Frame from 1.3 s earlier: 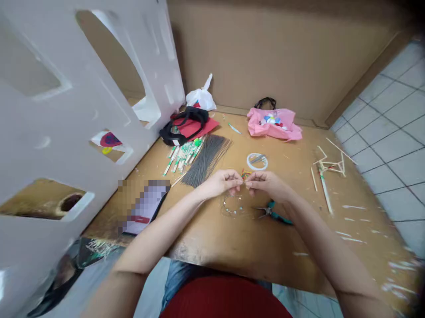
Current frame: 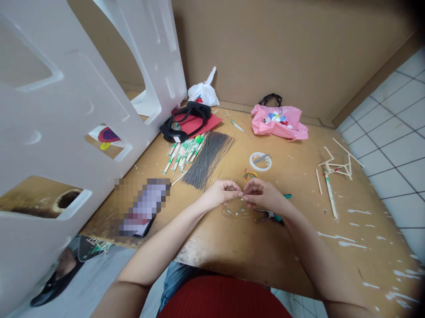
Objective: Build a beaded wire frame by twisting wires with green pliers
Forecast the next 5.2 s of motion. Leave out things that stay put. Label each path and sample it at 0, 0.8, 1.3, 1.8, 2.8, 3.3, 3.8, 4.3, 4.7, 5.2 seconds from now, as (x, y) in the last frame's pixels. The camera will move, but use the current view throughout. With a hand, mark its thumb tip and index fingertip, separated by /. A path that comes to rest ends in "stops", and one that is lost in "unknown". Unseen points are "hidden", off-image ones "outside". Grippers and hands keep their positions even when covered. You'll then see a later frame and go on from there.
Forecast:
green-handled pliers: (272, 215) (273, 215) (277, 203) (270, 199) (270, 199) (273, 204) (281, 203) (280, 201) (264, 200) (262, 199)
left hand: (246, 194)/(241, 195) (242, 191)/(236, 193) (243, 192)/(237, 195) (243, 193)/(238, 195) (242, 194)/(237, 196) (247, 195)/(240, 196) (244, 196)/(237, 199) (242, 187)/(233, 194) stops
right hand: (241, 198)/(244, 193) (288, 225)/(269, 204) (284, 203)/(281, 193) (277, 197)/(273, 189) (279, 196)/(275, 189) (288, 212)/(286, 211) (298, 212)/(293, 209) (289, 203)/(285, 191) (277, 199)/(271, 191) (276, 199)/(268, 191)

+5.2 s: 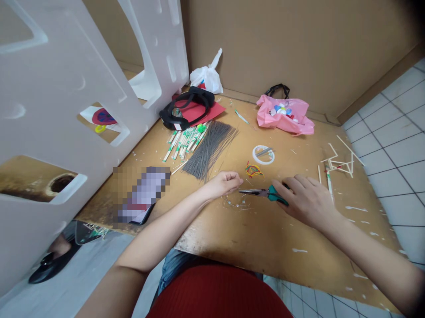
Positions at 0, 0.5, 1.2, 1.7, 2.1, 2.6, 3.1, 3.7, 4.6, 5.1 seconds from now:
beaded wire frame: (235, 197) (237, 197) (235, 194) (237, 197) (239, 197) (235, 195) (238, 184) (237, 188) (241, 193) (238, 186)
green-handled pliers: (268, 193) (271, 196) (278, 194) (279, 198) (291, 189) stops
left hand: (247, 180)/(236, 187) (247, 180)/(236, 187) (241, 172)/(235, 179) (247, 182)/(240, 189) (248, 188)/(244, 192) (236, 184)/(233, 184) (240, 175)/(237, 179) (241, 175)/(236, 180) (242, 180)/(247, 181) (241, 169)/(235, 174)
right hand: (280, 193)/(272, 185) (282, 202)/(276, 197) (281, 200)/(278, 187) (279, 196)/(272, 190) (249, 188)/(246, 190) (260, 171)/(256, 172) (253, 184)/(249, 187) (248, 190)/(244, 196) (250, 183)/(248, 187) (246, 180)/(247, 171)

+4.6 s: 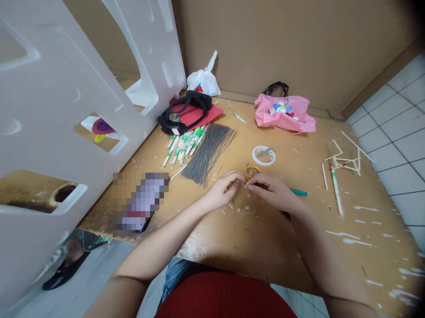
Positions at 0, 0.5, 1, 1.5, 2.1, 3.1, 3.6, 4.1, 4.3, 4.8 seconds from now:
green-handled pliers: (292, 194) (292, 194) (292, 194) (292, 194) (292, 194) (292, 194) (292, 194) (292, 194) (280, 199) (297, 196)
left hand: (240, 183)/(245, 185) (239, 172)/(233, 177) (238, 172)/(234, 175) (239, 175)/(240, 179) (238, 180)/(237, 182) (239, 174)/(239, 180) (240, 174)/(239, 180) (241, 176)/(239, 182) (237, 173)/(235, 181) (236, 175)/(234, 181)
right hand: (248, 186)/(246, 191) (245, 183)/(246, 173) (245, 181)/(241, 183) (247, 181)/(246, 186) (246, 183)/(244, 184) (243, 184)/(244, 187) (244, 184)/(245, 187) (254, 189)/(251, 183) (283, 207)/(281, 189) (297, 199)/(291, 194)

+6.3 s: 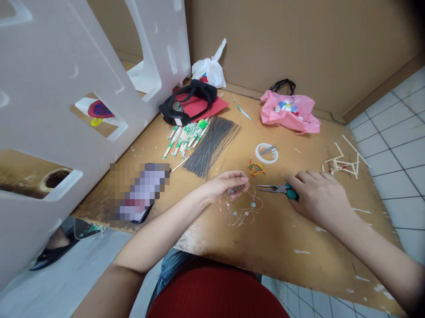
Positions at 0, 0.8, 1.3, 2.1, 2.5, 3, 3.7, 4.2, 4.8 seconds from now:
beaded wire frame: (242, 206) (240, 212) (240, 212) (246, 209) (243, 209) (247, 196) (244, 208) (243, 208) (254, 193)
green-handled pliers: (286, 190) (282, 200) (282, 203) (284, 202) (283, 203) (286, 200) (288, 200) (284, 203) (291, 196)
left hand: (250, 180)/(245, 186) (255, 189)/(248, 194) (255, 189)/(248, 194) (257, 186)/(250, 191) (252, 186)/(247, 191) (253, 178)/(247, 182) (251, 184)/(247, 189) (253, 186)/(249, 190) (251, 175)/(249, 177)
right hand: (292, 188)/(295, 189) (289, 197)/(289, 198) (291, 202)/(292, 204) (291, 207)/(291, 205) (290, 209)/(286, 208) (296, 204)/(298, 205) (296, 205)/(297, 204) (294, 206)/(296, 208) (297, 203)/(292, 203)

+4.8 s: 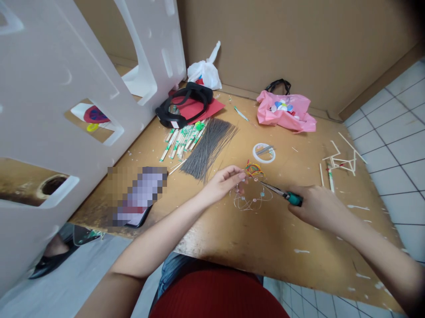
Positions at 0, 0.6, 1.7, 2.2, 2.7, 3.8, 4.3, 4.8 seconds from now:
green-handled pliers: (288, 195) (284, 195) (278, 195) (279, 191) (281, 190) (277, 193) (286, 190) (277, 190)
left hand: (247, 175)/(245, 177) (244, 174)/(240, 184) (244, 178)/(242, 183) (247, 181)/(246, 184) (249, 180)/(246, 184) (247, 178)/(245, 181) stops
right hand: (294, 202)/(290, 202) (291, 200)/(290, 199) (283, 197)/(286, 198) (285, 194)/(289, 196) (287, 191)/(290, 189) (280, 198)/(279, 194) (286, 194)/(286, 187) (282, 190)/(287, 192)

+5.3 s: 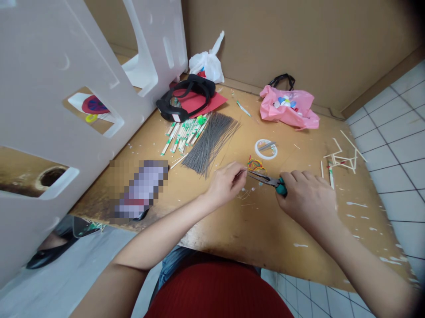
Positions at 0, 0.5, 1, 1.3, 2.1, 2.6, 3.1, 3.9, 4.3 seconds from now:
beaded wire frame: (250, 185) (250, 188) (250, 188) (250, 189) (249, 188) (254, 196) stops
green-handled pliers: (277, 185) (277, 182) (278, 182) (280, 181) (295, 194) (289, 182) (284, 182) (283, 182) (288, 182)
right hand: (284, 185)/(288, 186) (284, 180)/(287, 184) (285, 181)/(288, 185) (287, 181)/(291, 184) (300, 197)/(300, 194) (298, 178)/(301, 181) (294, 181)/(297, 184) (295, 181)/(297, 185) (297, 181)/(300, 183)

